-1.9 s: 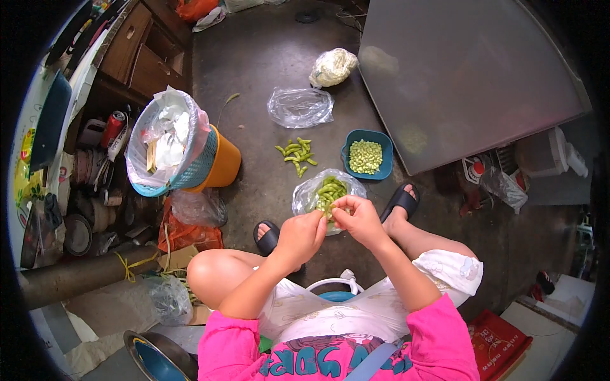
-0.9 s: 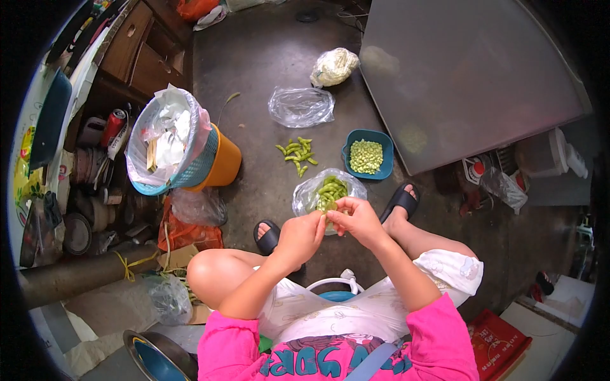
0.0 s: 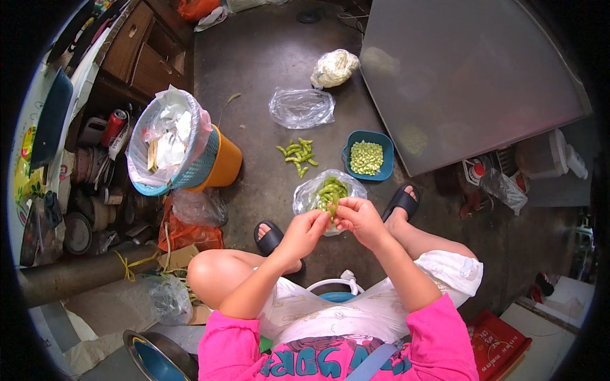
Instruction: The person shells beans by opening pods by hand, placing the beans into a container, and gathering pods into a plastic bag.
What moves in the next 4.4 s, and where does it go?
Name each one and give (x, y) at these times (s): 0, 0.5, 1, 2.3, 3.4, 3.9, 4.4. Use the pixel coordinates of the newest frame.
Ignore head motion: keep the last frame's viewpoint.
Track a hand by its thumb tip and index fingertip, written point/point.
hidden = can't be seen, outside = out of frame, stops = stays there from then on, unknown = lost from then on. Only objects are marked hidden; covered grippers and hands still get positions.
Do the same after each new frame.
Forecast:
left hand: (327, 215)/(327, 227) (327, 214)/(329, 229) (323, 214)/(322, 233) (322, 216)/(318, 224) (323, 216)/(317, 223) (327, 217)/(323, 215) (300, 186)/(297, 181)
right hand: (336, 207)/(331, 208) (337, 216)/(335, 220) (338, 216)/(334, 216) (327, 218)/(328, 212) (341, 204)/(337, 206) (389, 159)/(381, 160) (335, 162)/(333, 163)

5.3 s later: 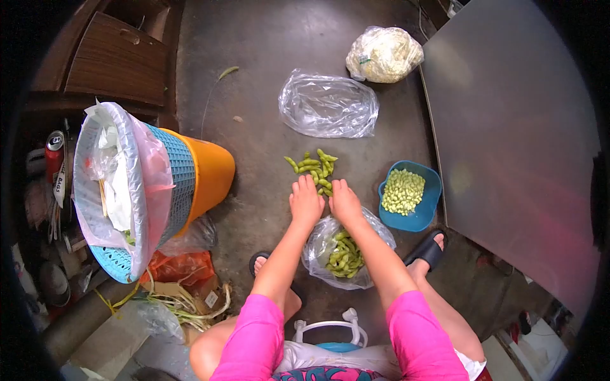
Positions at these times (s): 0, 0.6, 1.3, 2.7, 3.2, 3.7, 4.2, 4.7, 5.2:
handful of green bean pods: (317, 179) (310, 183) (319, 188) (342, 370) (334, 341) (338, 363) (338, 377) (341, 375) (346, 359)
green bean pod: hidden hidden hidden hidden (361, 349) (365, 370) (367, 378) (365, 369) (368, 355)
left hand: (319, 197)/(310, 179) (304, 182)/(301, 175) (322, 192)/(322, 180) (358, 370)/(360, 366) (358, 348)/(360, 340) (360, 373)/(359, 370) outside/(360, 380) (362, 367)/(365, 374) (362, 363)/(363, 356)
right hand: (332, 198)/(335, 186) (328, 192)/(331, 184) (327, 195)/(329, 183) (392, 373)/(397, 364) (371, 349)/(371, 344) (372, 376)/(364, 369) (373, 380)/(369, 377) (375, 365)/(373, 365) (371, 353)/(370, 350)

